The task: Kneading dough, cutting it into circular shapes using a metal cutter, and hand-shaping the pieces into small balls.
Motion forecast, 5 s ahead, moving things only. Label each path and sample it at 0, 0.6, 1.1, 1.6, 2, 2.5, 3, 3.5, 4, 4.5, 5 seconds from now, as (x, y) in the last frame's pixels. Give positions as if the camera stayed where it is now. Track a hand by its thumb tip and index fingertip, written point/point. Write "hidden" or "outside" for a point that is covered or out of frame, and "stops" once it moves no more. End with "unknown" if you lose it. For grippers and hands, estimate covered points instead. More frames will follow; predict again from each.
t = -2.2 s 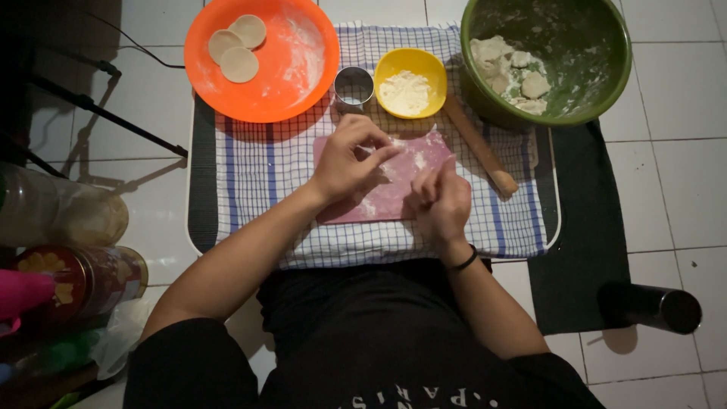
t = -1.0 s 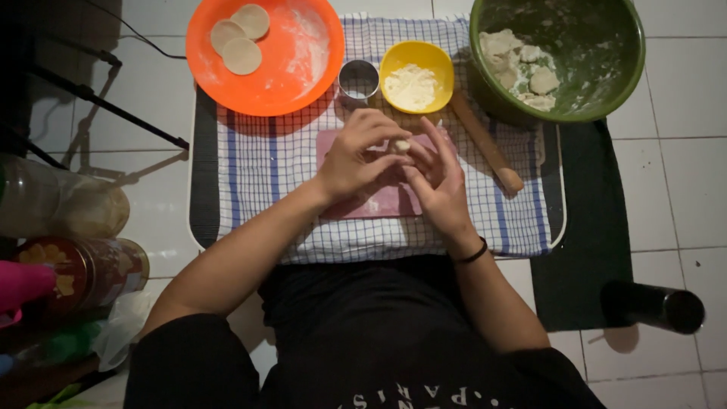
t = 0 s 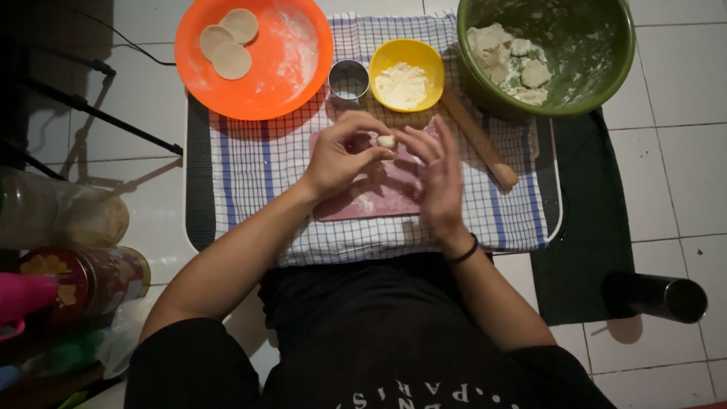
small dough ball: (386, 141) (377, 132) (389, 141) (403, 114) (405, 86) (404, 80) (402, 74) (402, 152) (395, 164) stops
left hand: (395, 155)/(390, 133) (387, 137)/(382, 119) (389, 143)/(392, 125) (379, 116)/(387, 109) (381, 142)/(381, 128) (388, 153)/(391, 149) (376, 131)/(383, 120) (399, 177)/(404, 146) (394, 176)/(399, 158) (393, 167)/(394, 152) (389, 171)/(396, 159)
right hand: (444, 156)/(443, 116) (385, 175)/(396, 132) (383, 160)/(394, 139) (398, 121)/(410, 103) (407, 89)/(398, 68) (413, 89)/(412, 87) (398, 78)/(403, 62) (398, 157)/(404, 126) (395, 100)/(387, 83) (401, 76)/(398, 69) (396, 94)/(394, 88)

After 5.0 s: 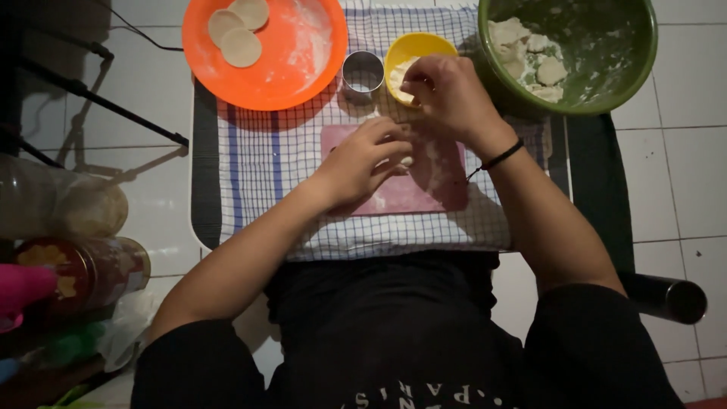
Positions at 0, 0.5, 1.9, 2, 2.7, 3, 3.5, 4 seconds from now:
left hand: (401, 169)/(409, 156) (400, 170)/(405, 160) (376, 143)/(386, 142) (372, 168)/(389, 154) (380, 177)/(386, 173) (377, 162)/(387, 145) (370, 130)/(372, 126) (370, 134)/(375, 126)
right hand: (411, 88)/(409, 83) (423, 90)/(422, 82) (417, 154)/(413, 149) (424, 152)/(420, 145) (421, 157)/(422, 150) (414, 163)/(418, 158) (408, 165)/(403, 164) (366, 225)/(370, 179)

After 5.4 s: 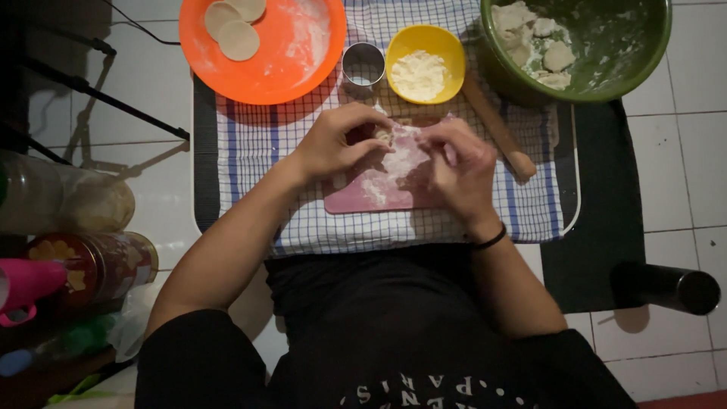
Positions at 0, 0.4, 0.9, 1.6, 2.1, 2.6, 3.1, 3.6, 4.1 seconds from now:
left hand: (388, 147)/(389, 127) (390, 153)/(391, 131) (384, 155)/(391, 134) (389, 157)/(398, 132) (421, 141)/(414, 133) (390, 146)/(368, 159) (389, 140)/(395, 137) (419, 254)/(399, 252) (434, 255)/(406, 240)
right hand: (420, 139)/(418, 142) (408, 136)/(408, 139) (596, 25)/(581, 47) (544, 76)/(547, 39) (409, 119)/(379, 118) (422, 118)/(412, 133) (432, 97)/(420, 123) stops

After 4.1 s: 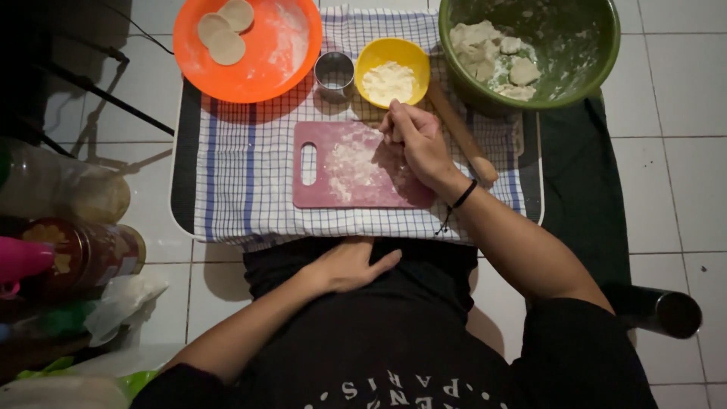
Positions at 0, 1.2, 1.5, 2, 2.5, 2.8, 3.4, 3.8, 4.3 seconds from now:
left hand: (397, 253)/(377, 242) (375, 100)/(380, 115) (361, 91)/(372, 106) (359, 90)/(369, 107) (360, 91)/(368, 104) (358, 90)/(366, 106) (357, 87)/(367, 105) (358, 90)/(369, 109) (355, 85)/(366, 103)
right hand: (397, 103)/(383, 129) (391, 106)/(397, 143) (370, 133)/(368, 100) (373, 143)/(376, 105) (379, 129)/(367, 131) (374, 143)/(362, 130) (393, 119)/(406, 169) (371, 141)/(354, 127) (394, 109)/(398, 163)

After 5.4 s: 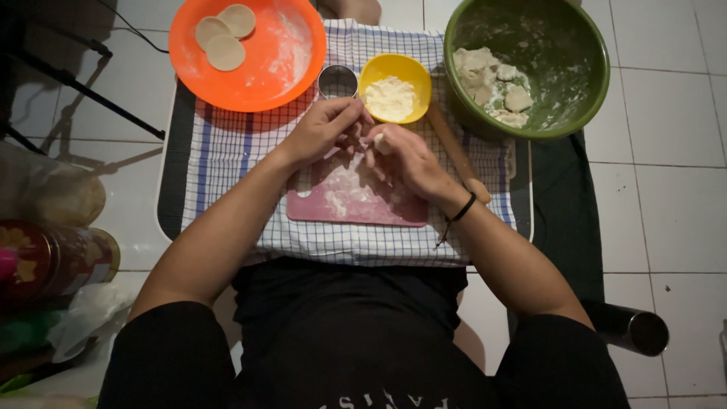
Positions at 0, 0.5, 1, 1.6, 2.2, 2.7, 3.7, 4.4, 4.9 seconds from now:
small dough ball: (383, 143) (386, 154) (393, 137) (388, 144) (385, 150) hidden hidden (369, 153) hidden
left hand: (357, 102)/(368, 122) (358, 103)/(366, 122) (360, 105)/(367, 118) (355, 103)/(363, 119) (356, 101)/(366, 121) (359, 99)/(369, 125) (343, 95)/(365, 124) (353, 96)/(372, 123) (360, 105)/(376, 133)
right hand: (388, 129)/(367, 134) (362, 168)/(362, 148) (382, 137)/(376, 134) (368, 156)/(360, 142) (378, 150)/(363, 151) (383, 152)/(373, 162) (368, 148)/(347, 141) (358, 165)/(352, 159) (364, 146)/(355, 159)

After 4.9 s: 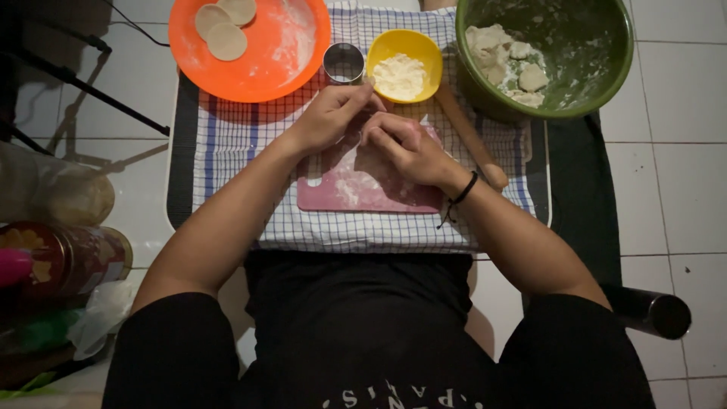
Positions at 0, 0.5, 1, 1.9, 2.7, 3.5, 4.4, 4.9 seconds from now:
left hand: (367, 88)/(385, 117) (373, 99)/(385, 116) (380, 106)/(389, 116) (365, 95)/(384, 118) (359, 85)/(379, 117) (358, 90)/(379, 111) (361, 85)/(369, 121) (357, 81)/(383, 101)
right hand: (373, 131)/(364, 145) (370, 135)/(382, 160) (381, 129)/(403, 167) (381, 121)/(360, 138) (379, 116)/(364, 133) (394, 100)/(406, 149) (363, 138)/(363, 113) (379, 114)/(363, 135)

